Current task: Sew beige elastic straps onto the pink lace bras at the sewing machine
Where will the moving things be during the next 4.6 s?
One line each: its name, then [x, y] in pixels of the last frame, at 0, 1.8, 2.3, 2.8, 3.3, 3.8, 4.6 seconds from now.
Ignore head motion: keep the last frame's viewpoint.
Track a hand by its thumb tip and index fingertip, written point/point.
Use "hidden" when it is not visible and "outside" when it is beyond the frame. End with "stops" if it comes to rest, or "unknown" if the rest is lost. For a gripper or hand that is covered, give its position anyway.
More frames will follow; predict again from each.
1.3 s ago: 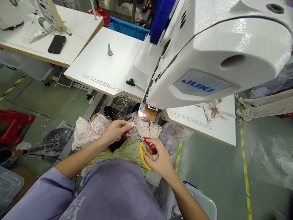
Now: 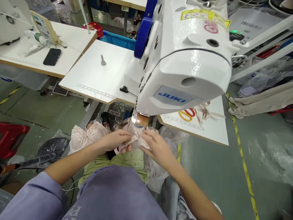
pink lace bra: [139, 136] [134, 125] [134, 124] [133, 124] [134, 124] [135, 122] [150, 139]
left hand: [134, 139]/[132, 146] [134, 133]/[137, 119] [134, 132]/[137, 119] [132, 134]/[135, 119] [136, 134]/[140, 118] [138, 135]/[139, 114] [144, 171]/[148, 152]

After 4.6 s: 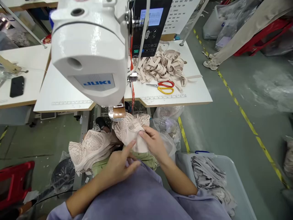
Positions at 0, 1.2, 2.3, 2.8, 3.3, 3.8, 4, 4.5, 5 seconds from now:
pink lace bra: [133, 130] [127, 132] [127, 132] [128, 131] [128, 131] [128, 131] [128, 131] [131, 128] [133, 127]
left hand: [137, 161]/[135, 142] [125, 148]/[126, 153] [125, 149]/[123, 157] [126, 149]/[124, 156] [125, 149]/[124, 157] [125, 152]/[123, 160] [125, 153]/[123, 161] unknown
right hand: [139, 131]/[137, 135] [133, 148]/[131, 151] [133, 147]/[134, 152] [134, 147]/[135, 152] [131, 147]/[132, 149] [133, 148]/[135, 154] [133, 149]/[135, 155] unknown

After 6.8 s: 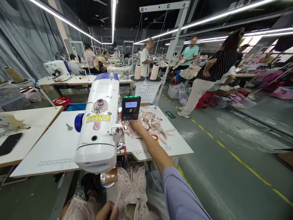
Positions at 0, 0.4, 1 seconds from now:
beige elastic strap: hidden [130, 160] [129, 206]

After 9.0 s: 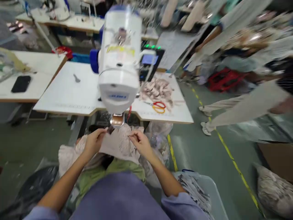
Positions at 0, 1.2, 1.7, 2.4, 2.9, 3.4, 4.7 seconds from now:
pink lace bra: [122, 143] [132, 141] [132, 141] [126, 146] [121, 145] [122, 145] [122, 139]
beige elastic strap: hidden hidden hidden [116, 147] [118, 138] [118, 140] [120, 122]
right hand: [130, 137]/[132, 136] [115, 159]/[115, 155] [111, 155]/[116, 156] [115, 149]/[111, 148] [121, 138]/[119, 138] [120, 141]/[119, 144] [119, 124]/[118, 123]

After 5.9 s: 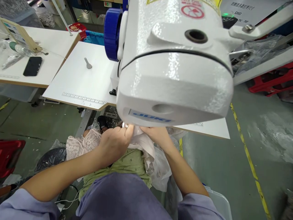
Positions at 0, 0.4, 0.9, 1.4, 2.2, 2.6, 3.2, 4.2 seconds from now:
red and yellow handled scissors: [184, 116] [184, 116] [184, 116] [184, 116] [184, 116] [184, 116] [184, 116] [186, 139]
pink lace bra: [142, 142] [145, 145] [141, 142] [137, 142] [118, 159] [126, 152] [133, 156] [127, 161]
beige elastic strap: hidden hidden hidden hidden [106, 136] [109, 133] [120, 141] [117, 144]
left hand: [123, 135]/[128, 133] [124, 134]/[128, 134] [124, 134]/[128, 130] [122, 131]/[122, 126] [97, 141]/[97, 146] [110, 140]/[111, 145] [118, 143]/[119, 148] [118, 142]/[119, 149]

